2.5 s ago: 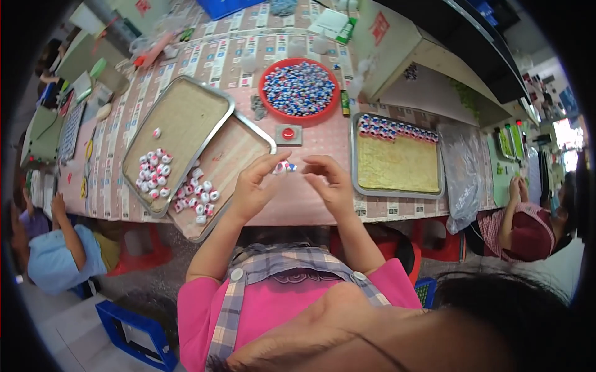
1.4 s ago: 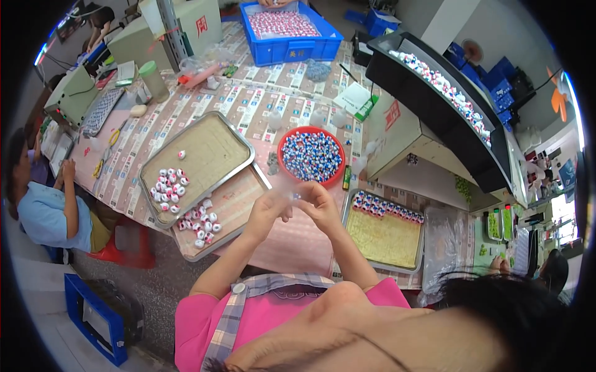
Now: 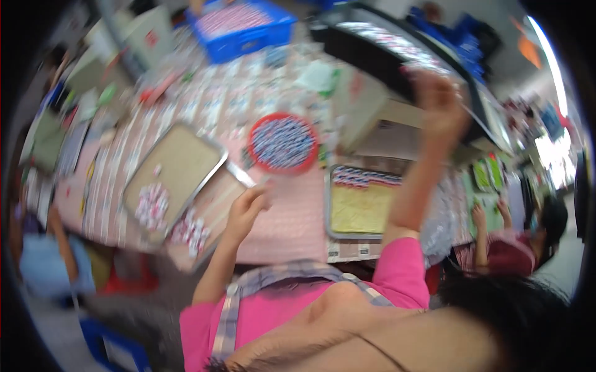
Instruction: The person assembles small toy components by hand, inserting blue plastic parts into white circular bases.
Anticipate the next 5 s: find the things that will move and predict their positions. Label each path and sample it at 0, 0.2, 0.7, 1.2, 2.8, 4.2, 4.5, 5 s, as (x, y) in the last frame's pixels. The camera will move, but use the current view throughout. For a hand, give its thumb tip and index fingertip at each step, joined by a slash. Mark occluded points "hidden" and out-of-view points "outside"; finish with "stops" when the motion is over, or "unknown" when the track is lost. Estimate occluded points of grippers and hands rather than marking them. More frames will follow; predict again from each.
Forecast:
metal tray with tan liner: (174, 179) (174, 179) (180, 173) (176, 174) (185, 123) (109, 187) stops
assembled white and blue toy: (410, 73) (461, 64) hidden hidden hidden hidden hidden hidden
batch of white and pink bases: (152, 205) (152, 205) (152, 205) (156, 202) (178, 212) hidden hidden hidden
left hand: (263, 198)/(268, 187) (254, 206)/(260, 199) (154, 171)/(149, 164) (140, 205)/(145, 206) (154, 178)/(153, 169) (157, 213)/(154, 201) (242, 224)/(245, 204) (230, 218)/(233, 199)
right hand: (424, 82)/(424, 78) (464, 66)/(467, 63) (354, 153)/(351, 147) (213, 184)/(215, 187) (222, 151)/(223, 153) (357, 205)/(356, 202) (357, 188)/(357, 186) (298, 160)/(301, 158)

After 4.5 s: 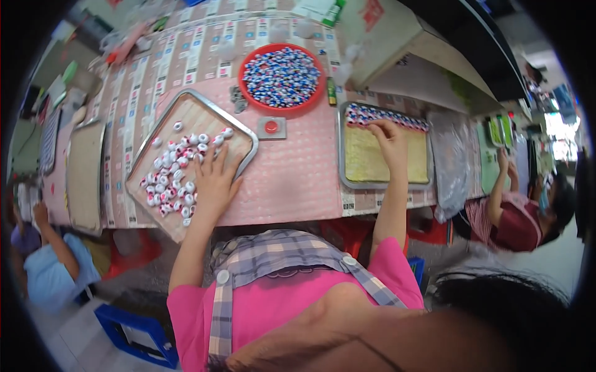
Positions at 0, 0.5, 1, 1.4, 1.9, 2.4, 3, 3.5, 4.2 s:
translucent glue bottle: (226, 51) (226, 51) (226, 51) (226, 51) (229, 51) (254, 45) (301, 122) (290, 121) (242, 35)
left hand: (238, 180)/(238, 156) (223, 175)/(223, 153) (213, 160)/(210, 143) (210, 152)/(208, 135) (220, 152)/(217, 137) (207, 154)/(203, 140) (214, 149)/(212, 136) (208, 152)/(205, 140) (187, 157)/(185, 145)
right hand: (368, 127)/(368, 124) (297, 97)/(299, 94) (350, 82)/(358, 77) (337, 73)/(354, 68) (236, 60)/(245, 45) (252, 53)/(256, 42) (308, 129)/(303, 112) (304, 118)/(293, 108) (240, 44)/(246, 33)

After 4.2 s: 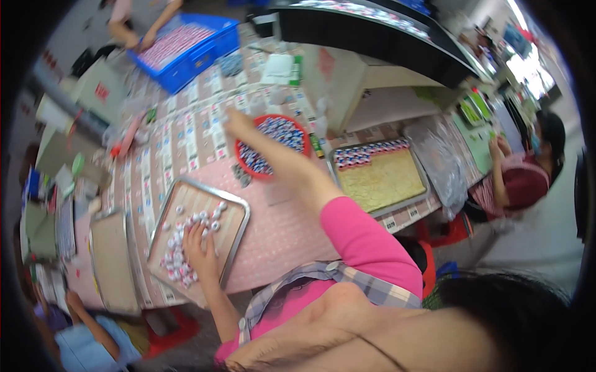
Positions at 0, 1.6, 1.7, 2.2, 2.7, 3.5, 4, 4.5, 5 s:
handful of blue plastic parts: hidden hidden hidden hidden (299, 212) (294, 228) stops
white and pink round base: hidden hidden hidden hidden (233, 202) (259, 224) (264, 223) (274, 224) (277, 230)
small blue plastic part: hidden hidden hidden hidden hidden hidden (301, 209) (291, 214) (287, 224)
left hand: (209, 235)/(204, 224) (191, 234)/(187, 226) (192, 234)/(188, 225) (214, 213)/(210, 205) (236, 207)/(233, 200) (252, 226)/(256, 215) (265, 227)/(263, 214) (278, 229)/(277, 215) (283, 230)/(280, 223)
right hand: (226, 124)/(228, 113) (342, 87)/(343, 80) (345, 89)/(344, 82) (365, 83)/(359, 82) (304, 214)/(298, 207) (291, 168)/(292, 163) (306, 201)/(301, 197) (293, 215)/(290, 207) (289, 224)/(285, 220)

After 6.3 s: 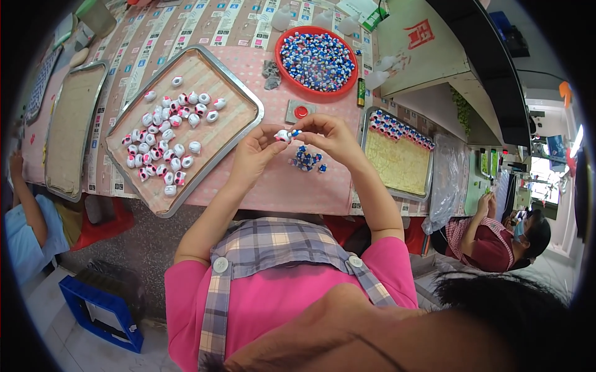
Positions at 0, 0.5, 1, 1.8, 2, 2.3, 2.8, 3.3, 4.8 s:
white and pink round base: (282, 137) (293, 149) (397, 130) hidden hidden hidden hidden hidden hidden
white and pink round base: hidden hidden hidden (223, 97) (258, 123) (274, 136) (292, 162) (278, 139) (297, 133)
small blue plastic part: (295, 134) (302, 146) (405, 132) hidden hidden hidden hidden hidden hidden
small blue plastic part: hidden hidden hidden hidden hidden (308, 142) (301, 155) (312, 111) (304, 128)
left hand: (285, 143)/(284, 129) (295, 155)/(293, 144) (266, 128)/(261, 108) (223, 103)/(225, 91) (251, 122)/(259, 110) (268, 134)/(278, 126) (295, 153)/(300, 155) (282, 146)/(285, 131) (298, 141)/(296, 124)
right hand: (299, 136)/(295, 128) (306, 148)/(304, 143) (393, 134)/(401, 128) (337, 146)/(335, 140) (306, 152)/(301, 145) (309, 150)/(304, 137) (304, 158)/(301, 143) (316, 115)/(315, 109) (305, 138)/(301, 122)

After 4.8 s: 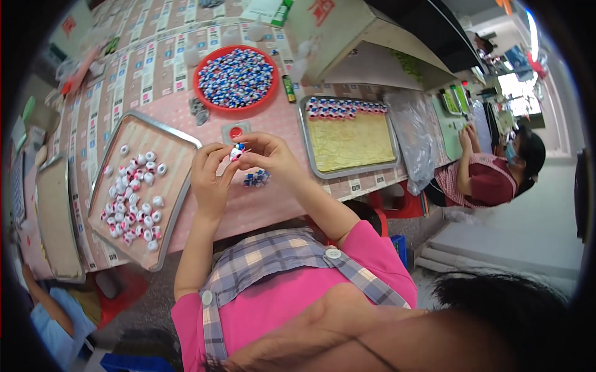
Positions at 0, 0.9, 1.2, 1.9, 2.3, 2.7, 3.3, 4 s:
white and pink round base: hidden hidden (152, 147) (234, 173) (239, 171) (225, 168) (221, 163) (238, 170)
small blue plastic part: hidden hidden hidden hidden (244, 166) (244, 127) (236, 141) (242, 165)
left hand: (240, 161)/(232, 146) (155, 157)/(152, 150) (156, 153)/(154, 144) (239, 182)/(244, 172) (244, 175)/(242, 172) (232, 171)/(228, 158) (227, 168)/(222, 156) (243, 176)/(237, 167)
right hand: (245, 156)/(237, 142) (361, 111)/(364, 105) (272, 161)/(265, 157) (249, 173)/(247, 166) (247, 171)/(241, 163) (249, 128)/(246, 122) (241, 143)/(236, 137) (248, 168)/(243, 162)

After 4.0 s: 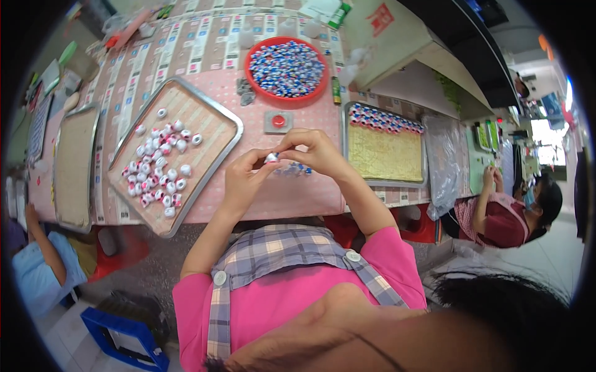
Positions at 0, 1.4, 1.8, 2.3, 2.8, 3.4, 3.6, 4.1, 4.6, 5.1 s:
white and pink round base: (197, 139) hidden hidden hidden (249, 150) (257, 144) (254, 141) (255, 137) (265, 152) (271, 143)
small blue plastic part: hidden hidden hidden hidden (280, 122) (270, 136) (272, 131) (265, 134) (271, 146) (276, 136)
left hand: (276, 165)/(271, 154) (197, 144)/(197, 136) (244, 162)/(246, 157) (267, 164)/(267, 161) (254, 154)/(253, 139) (262, 151)/(259, 136) (255, 146)/(255, 134) (259, 144)/(251, 127) (270, 159)/(265, 143) (272, 151)/(267, 134)
right hand: (282, 158)/(278, 151) (327, 151)/(323, 142) (275, 173)/(270, 156) (275, 161)/(274, 155) (283, 121)/(282, 119) (274, 139)/(270, 132) (276, 136)/(273, 128) (267, 137)/(266, 134) (276, 148)/(272, 144) (278, 144)/(272, 131)

